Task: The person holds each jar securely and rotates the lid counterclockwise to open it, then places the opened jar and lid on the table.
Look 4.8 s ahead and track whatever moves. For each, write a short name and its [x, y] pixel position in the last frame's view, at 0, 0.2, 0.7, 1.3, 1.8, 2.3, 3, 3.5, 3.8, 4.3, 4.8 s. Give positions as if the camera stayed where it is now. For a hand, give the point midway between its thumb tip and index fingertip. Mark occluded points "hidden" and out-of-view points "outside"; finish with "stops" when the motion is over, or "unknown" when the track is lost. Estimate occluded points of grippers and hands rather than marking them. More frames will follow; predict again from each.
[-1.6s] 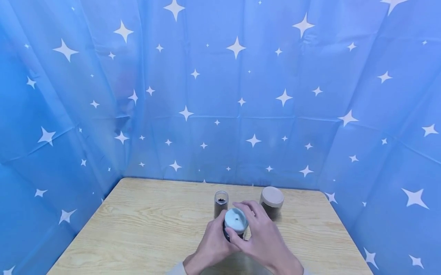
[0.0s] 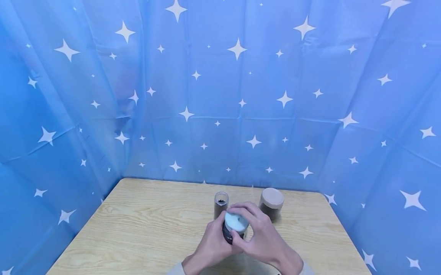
light blue lid: [236, 222] [236, 222] [236, 222] [236, 223] [237, 223] [240, 220] [249, 215] [253, 216] [255, 217] [253, 223] [251, 233]
small glass jar of tea leaves: [230, 235] [229, 235] [229, 235] [230, 236] [230, 236] [230, 233] [229, 228] [226, 226] stops
left hand: [247, 231] [247, 229] [246, 229] [246, 229] [245, 229] [247, 232] [244, 230] [241, 227] [239, 227] stops
right hand: [235, 222] [235, 222] [235, 223] [234, 224] [236, 224] [240, 221] [249, 217] [253, 217] [255, 218] [253, 222] [251, 233]

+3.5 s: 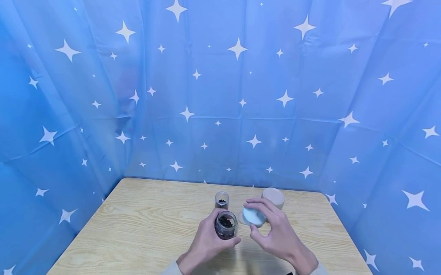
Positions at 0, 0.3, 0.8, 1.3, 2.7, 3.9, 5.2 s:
light blue lid: [254, 216] [256, 217] [254, 223] [252, 233] [248, 237] stops
small glass jar of tea leaves: [226, 225] [225, 225] [224, 224] [224, 224] [222, 225] [222, 229] [219, 232]
left hand: [241, 227] [240, 226] [239, 225] [237, 225] [236, 226] [234, 232] [227, 226]
right hand: [254, 217] [256, 218] [254, 222] [252, 233] [247, 238] [263, 226] [270, 217]

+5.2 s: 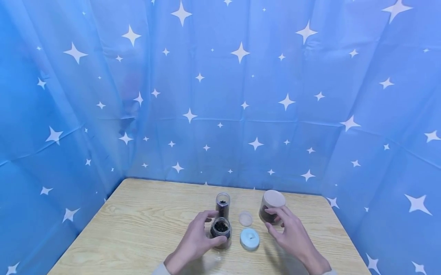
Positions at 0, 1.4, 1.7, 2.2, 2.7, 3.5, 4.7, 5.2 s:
beige lid: [274, 199] [274, 199] [274, 199] [274, 199] [274, 200] [277, 203] [250, 227] [243, 232]
large glass jar of tea leaves: [269, 212] [269, 212] [269, 212] [269, 212] [270, 212] [274, 217] [251, 245] [246, 247]
left hand: [228, 227] [249, 232] [255, 234] [257, 237] [255, 237] [244, 227] [254, 225] [262, 236]
right hand: [272, 219] [280, 215] [283, 212] [283, 203] [280, 203] [281, 209] [251, 234] [243, 242]

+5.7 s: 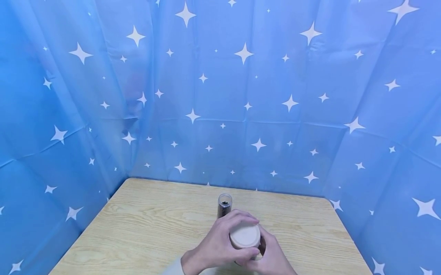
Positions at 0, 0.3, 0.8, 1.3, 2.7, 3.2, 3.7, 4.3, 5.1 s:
large glass jar of tea leaves: [248, 249] [248, 249] [248, 250] [249, 248] [245, 258] [246, 258] [249, 248] [249, 246] [249, 252]
left hand: [263, 238] [263, 236] [263, 236] [263, 230] [255, 240] [257, 240] [261, 233] [263, 227] [262, 235]

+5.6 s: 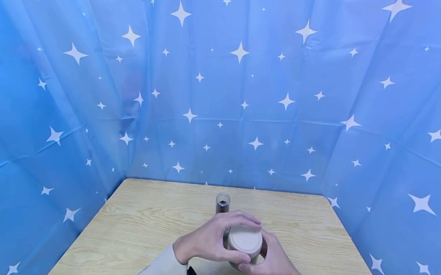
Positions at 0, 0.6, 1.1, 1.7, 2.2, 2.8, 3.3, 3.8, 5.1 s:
beige lid: [245, 239] [244, 239] [244, 229] [244, 229] [244, 230] [244, 232] [244, 236] [244, 235] [243, 232]
large glass jar of tea leaves: [246, 258] [246, 258] [246, 249] [246, 248] [246, 249] [247, 253] [246, 256] [246, 254] [246, 252]
left hand: [260, 244] [261, 243] [261, 231] [261, 230] [262, 232] [257, 234] [256, 240] [257, 239] [257, 234]
right hand: [245, 248] [244, 246] [243, 237] [243, 237] [244, 238] [243, 239] [243, 244] [242, 243] [242, 240]

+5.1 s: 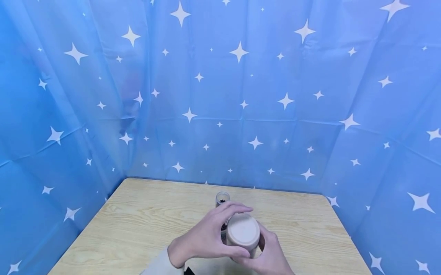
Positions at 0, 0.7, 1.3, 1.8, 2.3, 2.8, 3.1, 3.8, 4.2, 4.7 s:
beige lid: [243, 231] [241, 235] [243, 230] [243, 225] [237, 217] [221, 212] [214, 217] [221, 253] [221, 266] [220, 268]
large glass jar of tea leaves: [245, 251] [243, 256] [247, 249] [249, 246] [248, 238] [247, 234] [248, 234] [253, 235] [255, 236] [260, 242]
left hand: [256, 233] [255, 241] [260, 233] [261, 225] [253, 214] [237, 209] [230, 213] [237, 254] [236, 269] [236, 273]
right hand: [241, 239] [240, 246] [241, 240] [241, 238] [242, 233] [244, 233] [246, 233] [251, 234] [253, 236] [257, 241]

